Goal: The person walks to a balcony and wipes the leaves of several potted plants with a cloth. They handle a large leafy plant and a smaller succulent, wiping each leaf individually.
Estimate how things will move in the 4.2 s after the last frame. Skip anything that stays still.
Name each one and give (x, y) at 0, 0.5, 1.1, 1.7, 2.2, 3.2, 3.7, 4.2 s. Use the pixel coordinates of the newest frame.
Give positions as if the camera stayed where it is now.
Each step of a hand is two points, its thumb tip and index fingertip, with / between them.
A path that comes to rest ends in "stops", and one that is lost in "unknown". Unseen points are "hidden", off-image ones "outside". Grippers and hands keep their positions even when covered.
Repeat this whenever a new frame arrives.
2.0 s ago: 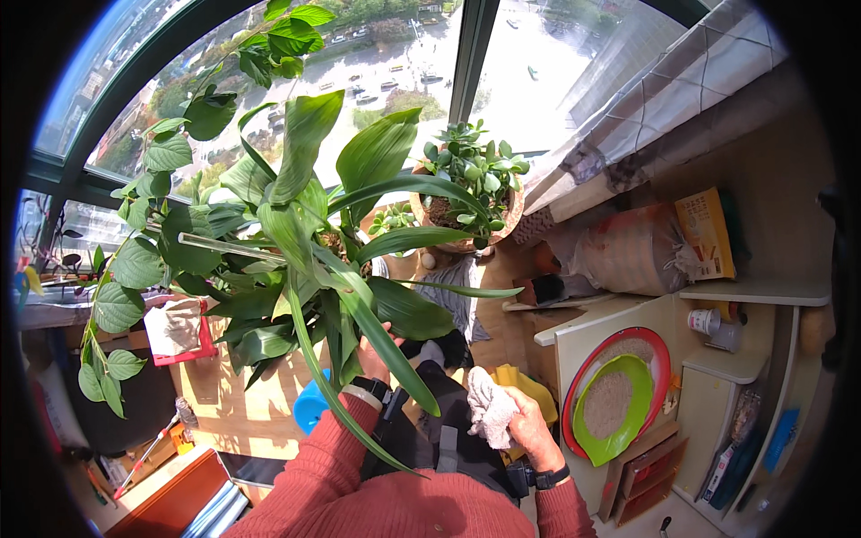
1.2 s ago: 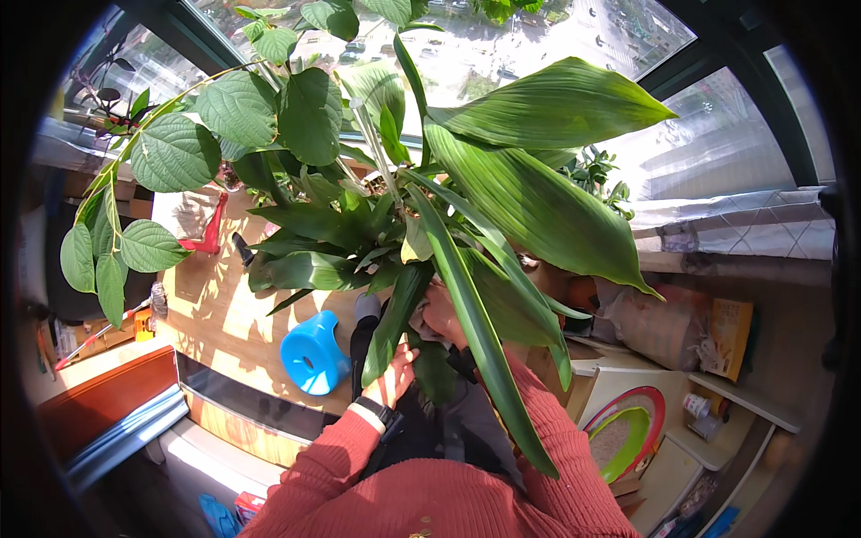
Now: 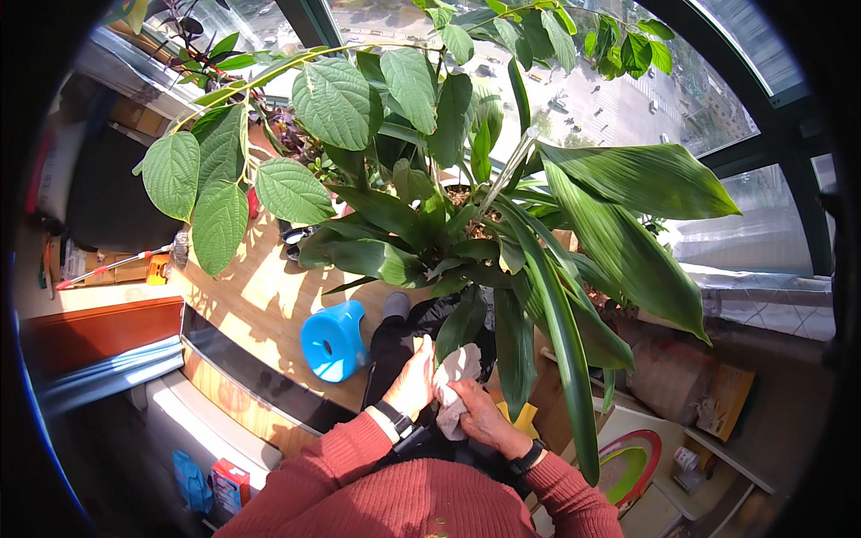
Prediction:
pale pink cloth: (455, 385) (431, 389) (368, 309) (375, 307) (377, 297) (417, 293) (383, 278) (367, 279)
left hand: (426, 334)/(455, 337) (339, 251)/(338, 235) (346, 292)/(353, 284) (322, 330)/(338, 304) (310, 333)/(327, 297) (350, 260)/(352, 238) (347, 259)/(351, 258) (335, 263)/(345, 260)
right hand: (459, 409)/(444, 387) (444, 401)/(423, 377) (366, 324)/(363, 292) (376, 305)/(374, 296) (378, 307)/(378, 279) (421, 292)/(421, 264) (392, 269)/(401, 249) (362, 273)/(361, 254)

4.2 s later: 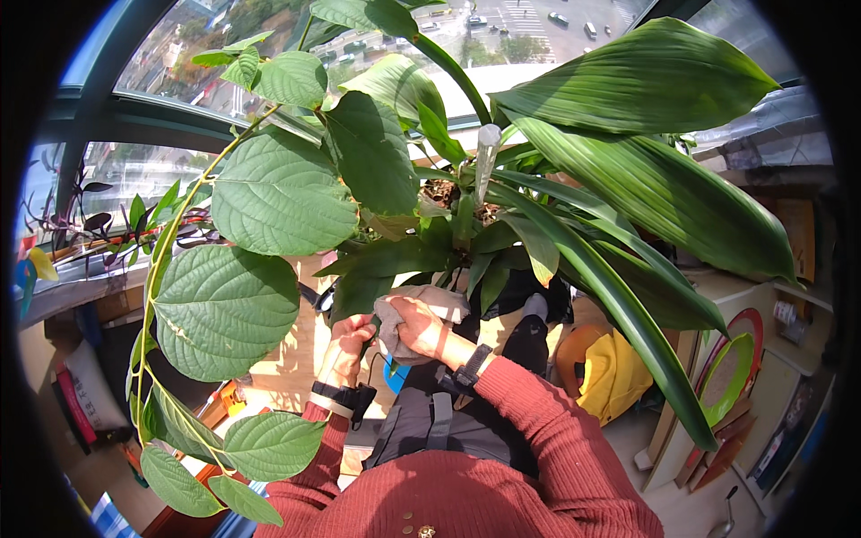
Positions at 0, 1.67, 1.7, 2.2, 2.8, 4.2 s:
pale pink cloth: (410, 320) (476, 361) (475, 358) (447, 322) (440, 306) (411, 344)
left hand: (372, 327)/(379, 317) (415, 306)/(406, 281) (414, 309)/(408, 281) (409, 305)/(413, 291) (416, 320)/(419, 297) (374, 301)/(389, 307)
right hand: (402, 319)/(390, 301) (487, 359)/(461, 333) (479, 352)/(457, 328) (454, 312)/(448, 297) (436, 295)/(434, 282) (409, 380)/(380, 353)

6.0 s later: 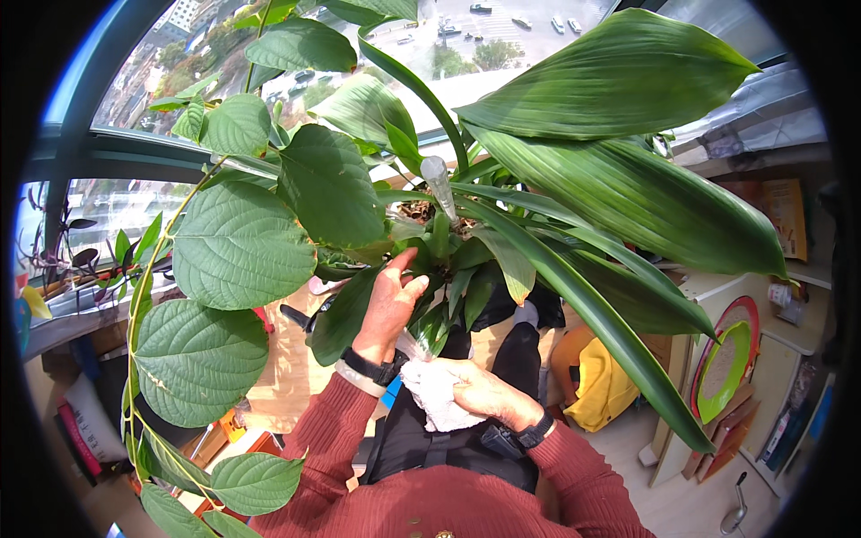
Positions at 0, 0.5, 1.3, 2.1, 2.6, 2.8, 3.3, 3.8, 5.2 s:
pale pink cloth: (439, 393) (484, 356) (447, 255) (418, 412) (399, 346) (383, 314) (380, 372) (376, 377) (346, 339)
left hand: (420, 286)/(413, 252) (428, 286)/(431, 266) (413, 354)/(419, 354) (328, 339)/(311, 316) (364, 346)/(367, 336) (372, 357)/(370, 336) (345, 350)/(354, 344) (337, 354)/(357, 342) (304, 338)/(301, 308)
right hand: (452, 392)/(415, 372) (488, 343)/(474, 332) (439, 236)/(433, 229) (416, 414)/(397, 401) (398, 341)/(384, 312) (375, 307)/(374, 277) (376, 386)/(358, 351) (374, 396)/(360, 363) (352, 341)/(327, 298)

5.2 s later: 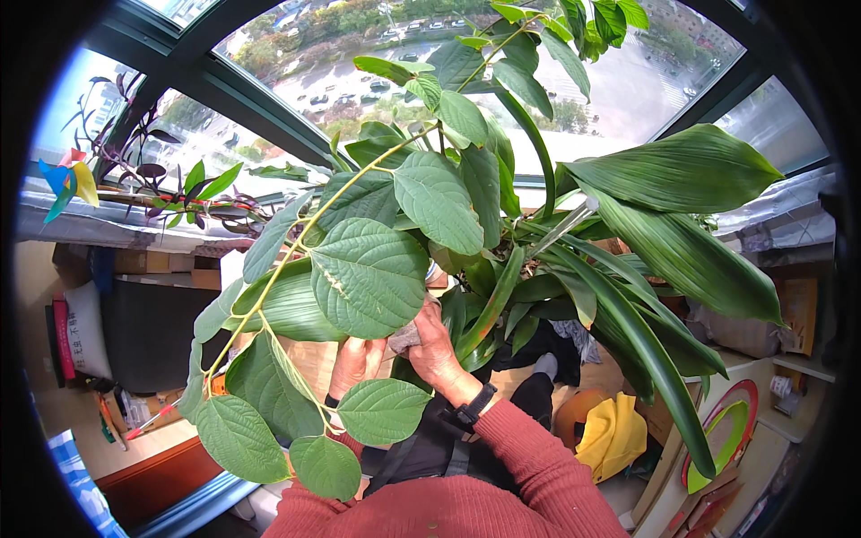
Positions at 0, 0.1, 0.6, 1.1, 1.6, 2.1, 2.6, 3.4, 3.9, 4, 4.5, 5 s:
pale pink cloth: (406, 334) (395, 340) (376, 303) (341, 359) (295, 434) (603, 423) (660, 422) (697, 358) (671, 221) (658, 208) (623, 224) (596, 333)
left hand: (373, 321)/(374, 294) (373, 329)/(368, 297) (303, 347)/(302, 309) (282, 380)/(285, 353) (232, 430)/(224, 366) (517, 432)/(505, 363) (665, 296)/(666, 263) (620, 358)/(618, 332) (616, 353)/(614, 328) (615, 350)/(612, 323) (615, 298)/(606, 255) (545, 296)/(533, 263)
right hand: (408, 339)/(403, 292) (394, 333)/(383, 292) (366, 316)/(369, 273) (329, 372)/(307, 354) (311, 434)/(272, 398) (604, 416)/(592, 399) (670, 420)/(670, 399) (709, 348)/(706, 327) (715, 209)/(682, 185) (696, 192)/(663, 176) (620, 232)/(617, 213) (599, 323)/(600, 286)

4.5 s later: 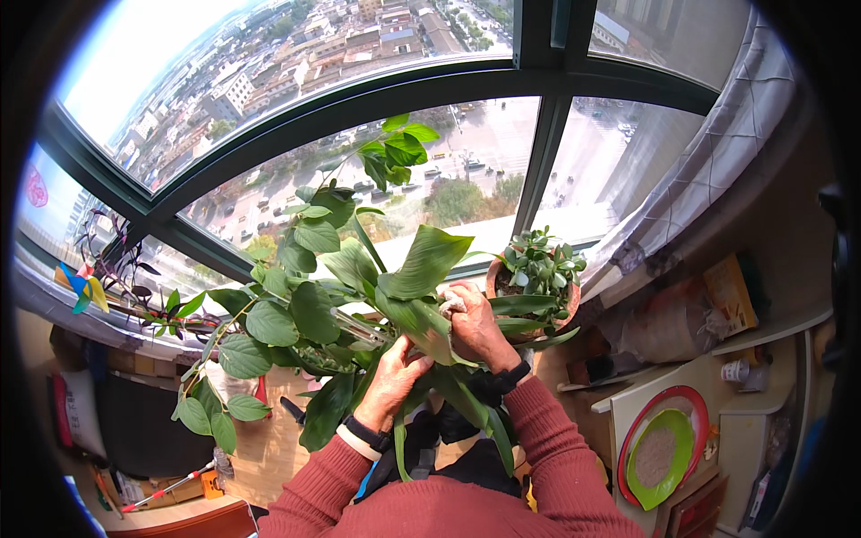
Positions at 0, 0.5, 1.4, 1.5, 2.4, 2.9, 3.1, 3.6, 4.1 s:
pale pink cloth: (451, 303) (436, 389) (427, 371) (434, 369) (411, 398) (420, 481) (364, 468) (327, 477) (318, 475)
left hand: (432, 360)/(429, 330) (397, 369)/(390, 347) (394, 396)/(384, 367) (393, 397)/(382, 368) (408, 421)/(389, 367) (330, 413)/(323, 382) (272, 399)/(278, 370) (237, 346)/(239, 332) (259, 353)/(260, 340)
right hand: (449, 310)/(443, 296) (437, 381)/(429, 354) (421, 353)/(419, 342) (424, 345)/(419, 340) (410, 405)/(386, 384) (426, 487)/(398, 457) (361, 464)/(356, 434) (326, 451)/(325, 437) (311, 448)/(322, 426)

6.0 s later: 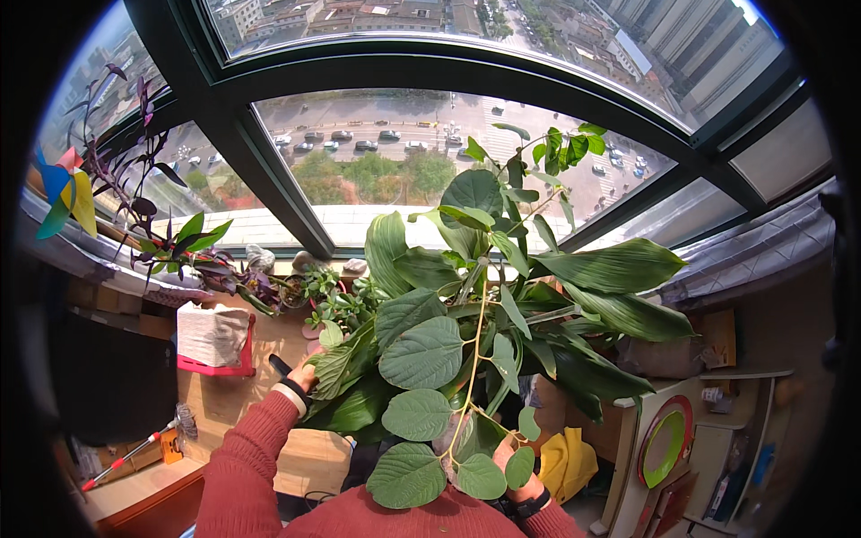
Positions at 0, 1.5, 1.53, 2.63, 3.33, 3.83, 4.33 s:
pale pink cloth: (457, 438) (381, 374) (373, 379) (394, 363) (383, 387) (334, 409) (358, 375)
left hand: (337, 347)/(347, 347) (338, 392)/(352, 384) (336, 391)/(349, 384) (316, 400)/(334, 381) (301, 361)/(327, 372) (333, 393)/(344, 383) (319, 397)/(334, 392)
right hand: (460, 451)/(455, 423) (375, 367)/(370, 347) (369, 375)/(361, 354) (385, 357)/(384, 351) (395, 411)/(372, 380) (352, 416)/(330, 387) (361, 384)/(347, 362)

